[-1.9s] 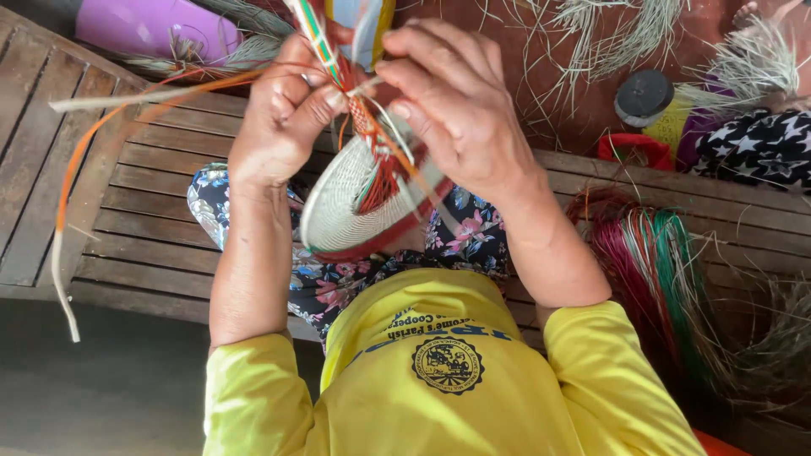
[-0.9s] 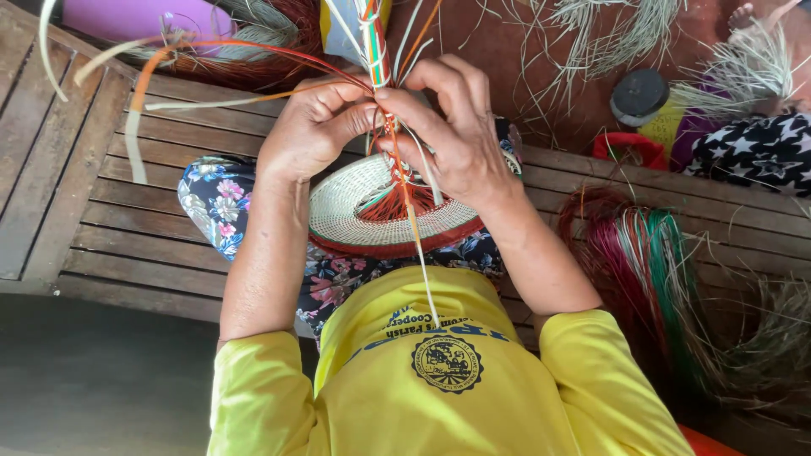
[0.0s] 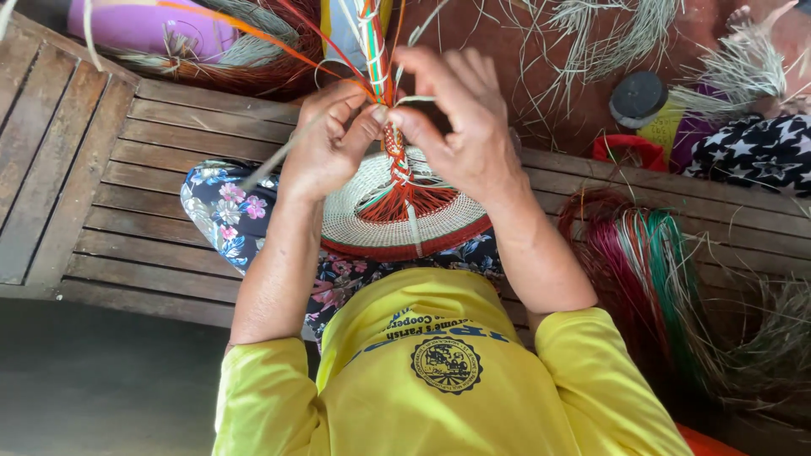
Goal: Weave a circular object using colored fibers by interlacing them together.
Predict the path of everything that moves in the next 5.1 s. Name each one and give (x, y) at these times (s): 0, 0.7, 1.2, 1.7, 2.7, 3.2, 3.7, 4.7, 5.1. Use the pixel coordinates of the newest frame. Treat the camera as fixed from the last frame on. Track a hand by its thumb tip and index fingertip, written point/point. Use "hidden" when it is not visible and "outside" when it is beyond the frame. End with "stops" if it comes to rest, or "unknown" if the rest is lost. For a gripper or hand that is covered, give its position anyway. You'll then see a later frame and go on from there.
round woven fan with braided fiber handle: (402, 184) (403, 184) (398, 184) (393, 187) (395, 200) (404, 195) (403, 207) (415, 186) (419, 202)
left hand: (385, 110)/(391, 111) (387, 108)/(392, 98) (376, 118)/(390, 91) (365, 125)/(381, 126) (378, 122)/(376, 133) (377, 132)/(377, 144) (383, 122)/(380, 136) (381, 124)/(387, 120) (374, 123)/(386, 110)
right hand: (396, 116)/(395, 59) (392, 106)/(395, 95) (410, 124)/(408, 83) (390, 115)/(396, 107) (377, 159)/(362, 159) (370, 115)/(360, 119) (391, 175)/(378, 173) outside/(800, 93) (381, 161)/(399, 139)

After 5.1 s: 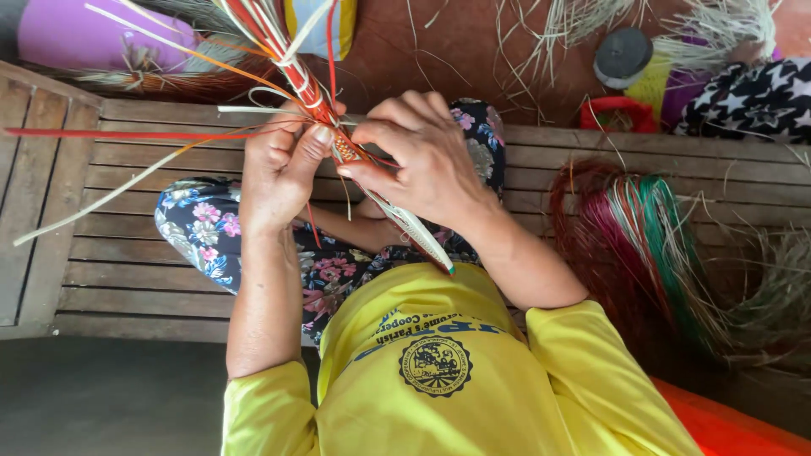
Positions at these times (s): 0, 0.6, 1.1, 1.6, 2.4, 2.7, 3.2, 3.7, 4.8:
round woven fan with braided fiber handle: (387, 203) (375, 191) (347, 192) (348, 202) (354, 197) (354, 196) (360, 196) (358, 202) (364, 173)
left hand: (327, 126)/(340, 110) (327, 111)/(332, 104) (316, 118)/(326, 87) (330, 119)/(336, 106) (338, 105)/(351, 100) (346, 106)/(352, 113) (353, 104)/(357, 117) (352, 110)/(357, 122) (342, 100)/(365, 64)
right hand: (339, 166)/(355, 140) (336, 93)/(310, 86) (356, 109)/(365, 110) (335, 110)/(332, 85) (334, 85)/(347, 76) (346, 69)/(363, 79) (315, 86)/(331, 88) (359, 142)/(353, 123) (375, 33)/(374, 54)

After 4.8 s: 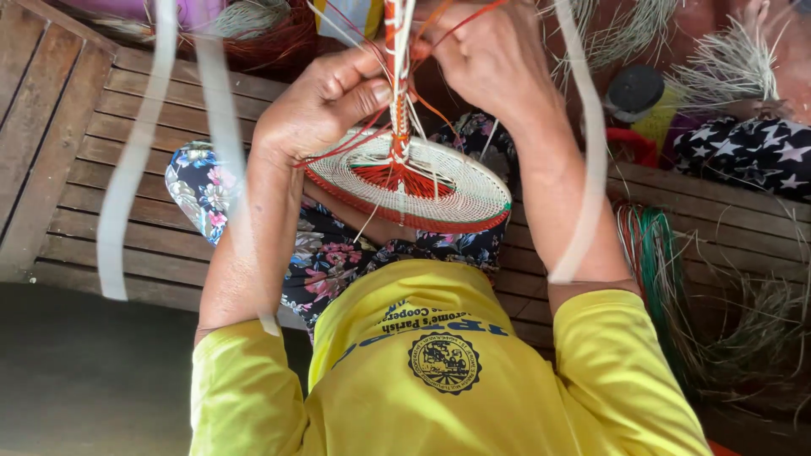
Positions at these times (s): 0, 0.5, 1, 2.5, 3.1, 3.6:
round woven fan with braided fiber handle: (400, 165) (392, 161) (392, 165) (382, 165) (380, 164) (370, 173)
left hand: (396, 89)/(424, 57) (391, 81)/(401, 68) (386, 94)/(397, 77) (374, 89)/(375, 100) (360, 95)/(360, 108) (353, 97)/(358, 86)
right hand: (436, 28)/(430, 48) (384, 112)/(401, 52) (384, 108)/(377, 110) (390, 122)/(388, 99) (373, 78)/(390, 74) (377, 170)/(358, 160)

